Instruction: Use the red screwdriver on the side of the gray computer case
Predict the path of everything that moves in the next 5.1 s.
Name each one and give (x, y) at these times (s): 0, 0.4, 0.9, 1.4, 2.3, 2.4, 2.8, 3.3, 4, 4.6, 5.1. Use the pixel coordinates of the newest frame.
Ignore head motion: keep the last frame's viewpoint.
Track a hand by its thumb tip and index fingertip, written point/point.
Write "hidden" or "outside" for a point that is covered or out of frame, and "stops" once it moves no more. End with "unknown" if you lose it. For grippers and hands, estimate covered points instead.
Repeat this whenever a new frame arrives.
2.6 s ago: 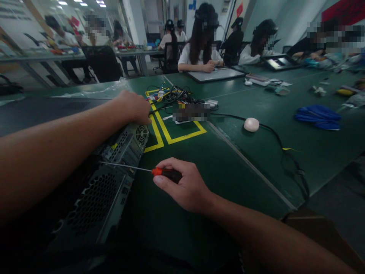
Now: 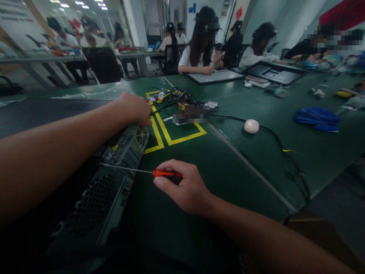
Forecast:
right hand: (152, 179)/(154, 176) (151, 186)/(156, 175) (151, 185)/(157, 179) (154, 182)/(157, 176) (158, 169)/(156, 175) (156, 173)/(156, 170) (154, 180)/(159, 175) (153, 180)/(157, 176) (154, 180)/(157, 176) (154, 178)/(155, 179) (153, 184)/(159, 178)

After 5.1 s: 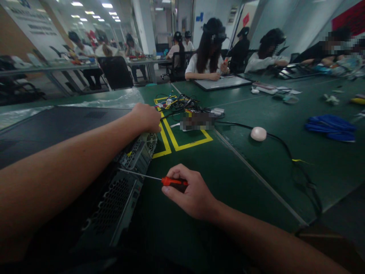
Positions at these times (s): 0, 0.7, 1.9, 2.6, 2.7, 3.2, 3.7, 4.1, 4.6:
right hand: (162, 190)/(168, 184) (163, 189)/(167, 184) (163, 185)/(165, 182) (163, 189)/(167, 183) (163, 189)/(166, 183) (163, 189)/(167, 184) (162, 189)/(166, 183) (164, 182)/(162, 185) (162, 189)/(166, 183)

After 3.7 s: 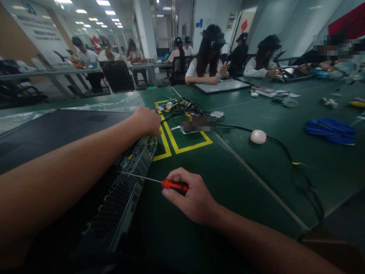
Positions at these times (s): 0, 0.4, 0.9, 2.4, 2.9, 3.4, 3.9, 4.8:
right hand: (162, 192)/(166, 186) (164, 185)/(162, 188) (162, 192)/(166, 187) (164, 185)/(163, 187) (162, 192)/(165, 187) (162, 192)/(165, 186) (161, 192)/(165, 186) (163, 189)/(164, 181)

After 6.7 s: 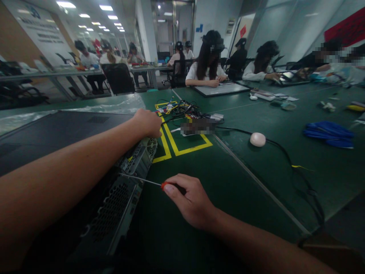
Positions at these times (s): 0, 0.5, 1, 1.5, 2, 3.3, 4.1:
right hand: (164, 186)/(160, 191) (161, 195)/(166, 188) (161, 195)/(165, 189) (161, 194)/(165, 188) (163, 188)/(163, 188) (160, 195)/(165, 189) (161, 195)/(165, 189)

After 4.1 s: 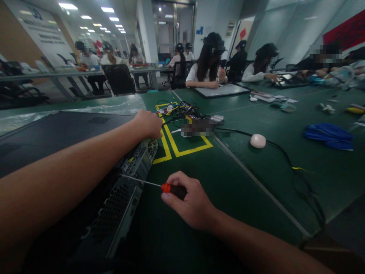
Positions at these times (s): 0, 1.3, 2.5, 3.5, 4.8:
right hand: (161, 197)/(166, 190) (161, 195)/(166, 190) (161, 195)/(165, 189) (163, 187)/(161, 191) (163, 195)/(166, 190)

